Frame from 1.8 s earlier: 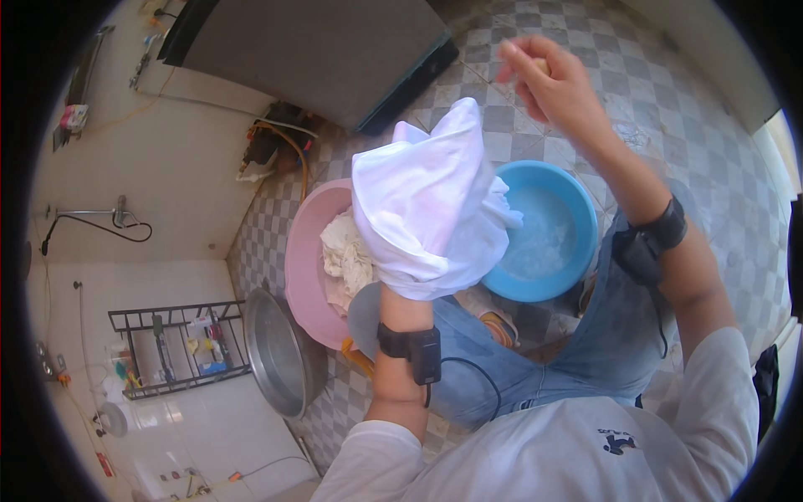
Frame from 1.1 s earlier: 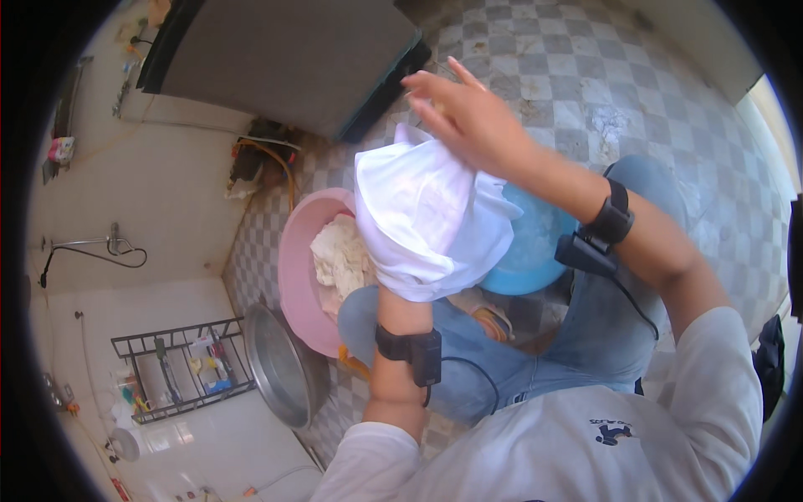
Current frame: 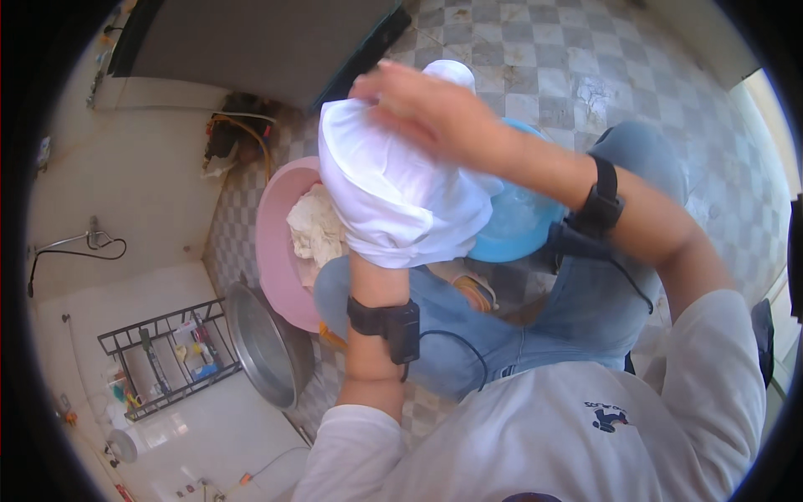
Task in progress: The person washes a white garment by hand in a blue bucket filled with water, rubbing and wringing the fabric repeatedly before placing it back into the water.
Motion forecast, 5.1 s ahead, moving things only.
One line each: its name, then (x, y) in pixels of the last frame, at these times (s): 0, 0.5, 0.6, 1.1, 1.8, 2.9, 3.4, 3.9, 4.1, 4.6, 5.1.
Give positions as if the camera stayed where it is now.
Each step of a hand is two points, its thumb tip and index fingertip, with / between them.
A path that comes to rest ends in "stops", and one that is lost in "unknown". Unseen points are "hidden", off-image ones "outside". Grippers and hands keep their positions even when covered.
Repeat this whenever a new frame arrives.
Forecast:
white garment: (399, 188) (397, 191) (408, 210) (473, 237) (474, 188) (353, 124) (367, 139) (447, 103) (448, 99) (453, 100) (425, 120)
small pale yellow soap bar: hidden hidden (518, 157) (511, 188) stops
left hand: (367, 128)/(374, 94) (444, 205)/(453, 203) (464, 224)/(469, 227) (486, 251)/(494, 229) (470, 232)/(492, 234) (321, 104)/(312, 66) (261, 129)/(289, 89) (365, 151)/(389, 141) (378, 138)/(397, 121) (384, 142)/(424, 146) (334, 87)/(355, 87)
right hand: (386, 102)/(378, 79) (530, 154)/(536, 161) (526, 159)/(531, 166) (434, 141)/(443, 147) (436, 51)/(432, 68) (433, 85)/(448, 99) (448, 80)/(445, 85) outside outside outside (445, 37)/(452, 36)

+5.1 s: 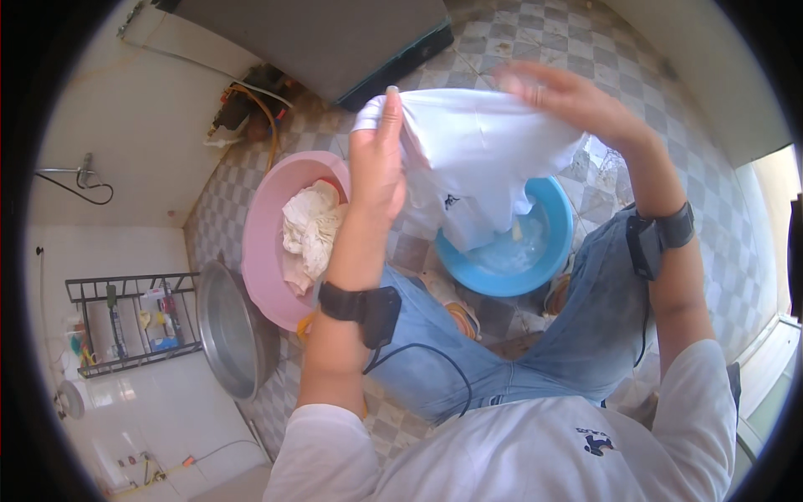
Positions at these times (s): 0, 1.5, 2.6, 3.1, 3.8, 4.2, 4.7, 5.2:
white garment: (477, 153) (468, 174) (456, 155) (466, 180) (467, 187) (490, 165) (463, 194) (482, 161)
left hand: (398, 93)/(416, 100) (438, 125)/(470, 120) (441, 138)/(473, 141) (443, 134)/(469, 126) (439, 139)/(466, 133) stops
right hand: (519, 80)/(518, 78) (431, 111)/(442, 118) (418, 172)/(407, 157) (445, 121)/(431, 100) (438, 136)/(427, 111) (432, 165)/(424, 145) (430, 153)/(411, 130) (430, 163)/(411, 140)

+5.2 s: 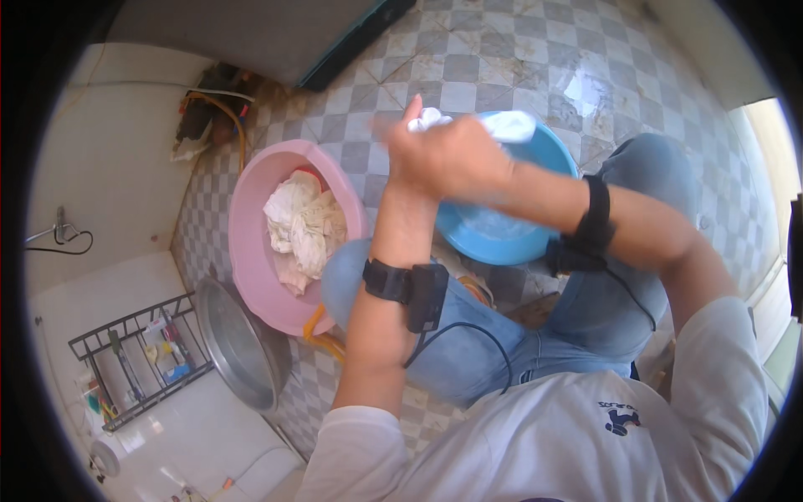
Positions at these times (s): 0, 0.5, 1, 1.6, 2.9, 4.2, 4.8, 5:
white garment: (483, 124) (476, 165) (482, 111) (468, 163) (464, 153) (463, 139) (432, 134) (426, 124)
left hand: (426, 102)/(457, 95) (439, 101)/(467, 97) (424, 108)/(454, 99) (430, 104)/(465, 97) (434, 99)/(462, 94) (407, 81)/(467, 77) (364, 83)/(386, 72) (367, 83)/(390, 71)
right hand: (423, 133)/(396, 110) (431, 115)/(414, 96) (424, 134)/(406, 109) (437, 108)/(420, 84) (435, 107)/(426, 81) (449, 82)/(440, 68) (460, 66)/(467, 71) (437, 116)/(429, 130)

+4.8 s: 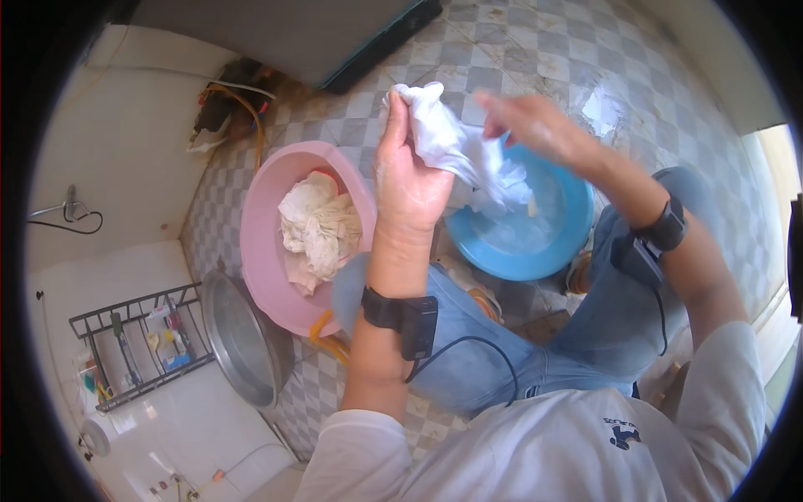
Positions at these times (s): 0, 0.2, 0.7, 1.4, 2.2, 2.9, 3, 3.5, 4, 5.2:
white garment: (457, 148) (451, 138) (446, 134) (451, 129) (497, 196) (493, 168) (480, 131) (499, 169) (482, 144) (473, 128)
left hand: (392, 93)/(414, 84) (395, 93)/(419, 83) (410, 94)/(425, 85) (411, 116)/(438, 128) (444, 106)/(478, 105) (448, 114)/(473, 107) (435, 118)/(469, 115) (441, 119)/(476, 119) (473, 126)/(497, 128) (463, 129)/(486, 122)
right hand: (487, 82)/(492, 86) (463, 131)/(452, 144) (462, 138)/(449, 151) (433, 166)/(440, 165) (442, 134)/(470, 143) (439, 116)/(464, 124) (435, 123)/(459, 127) (445, 128)/(473, 136) (433, 177)/(467, 173) (441, 145)/(472, 153)

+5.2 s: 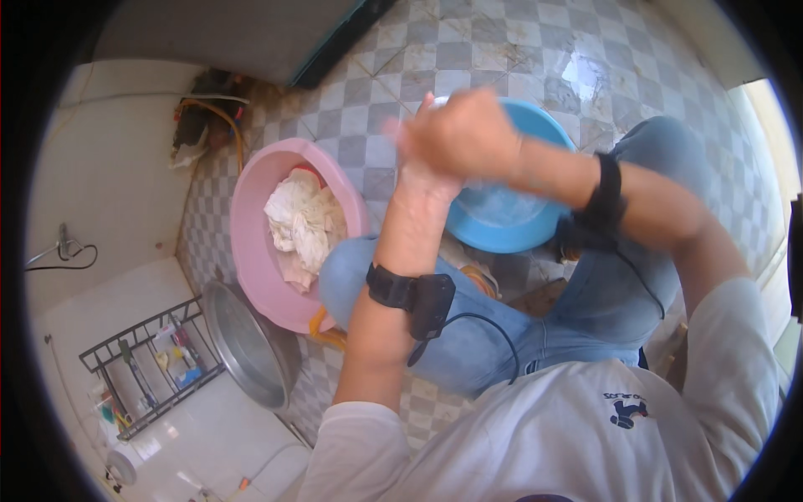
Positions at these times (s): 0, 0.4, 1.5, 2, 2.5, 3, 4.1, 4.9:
white garment: (442, 102) (457, 119) (471, 145) (465, 119) (471, 148) (445, 117) (445, 77) (487, 141)
left hand: (433, 104)/(457, 94) (436, 114)/(462, 104) (418, 92)/(458, 84) (415, 102)/(454, 90) (423, 90)/(457, 80) (363, 80)/(394, 71) (429, 78)/(451, 93) (441, 89)/(473, 87)
right hand: (408, 122)/(441, 126) (399, 169)/(430, 161) (417, 95)/(451, 107) (408, 156)/(437, 146) (420, 89)/(455, 101) (456, 38)/(461, 81) (441, 73)/(453, 102) (432, 79)/(468, 95)

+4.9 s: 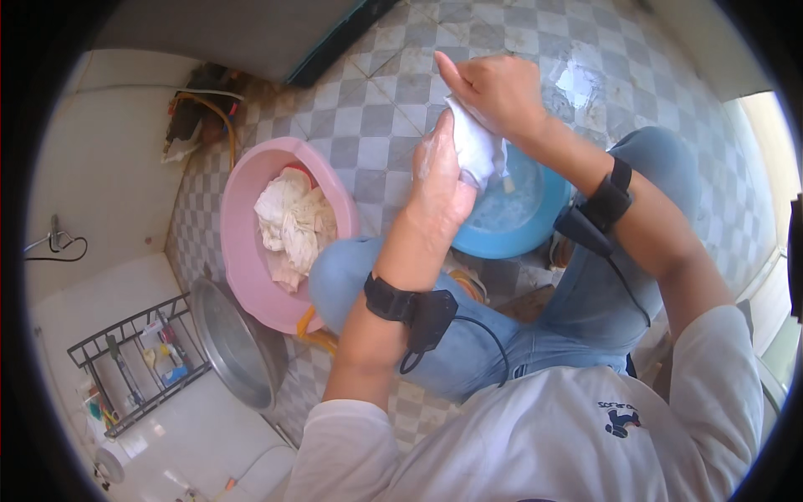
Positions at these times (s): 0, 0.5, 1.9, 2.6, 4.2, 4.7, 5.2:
white garment: (476, 148) (448, 125) (468, 154) (473, 163) (472, 176) (423, 128) (409, 148)
left hand: (431, 95)/(463, 94) (422, 120)/(447, 107) (425, 95)/(464, 94) (442, 103)/(469, 103) (431, 115)/(457, 100) (361, 80)/(396, 78) (326, 103)/(355, 100)
right hand: (423, 85)/(458, 102) (406, 138)/(443, 139) (422, 102)/(453, 114) (418, 107)/(454, 122) (414, 125)/(454, 131) (445, 108)/(488, 154) (454, 111)/(450, 140)

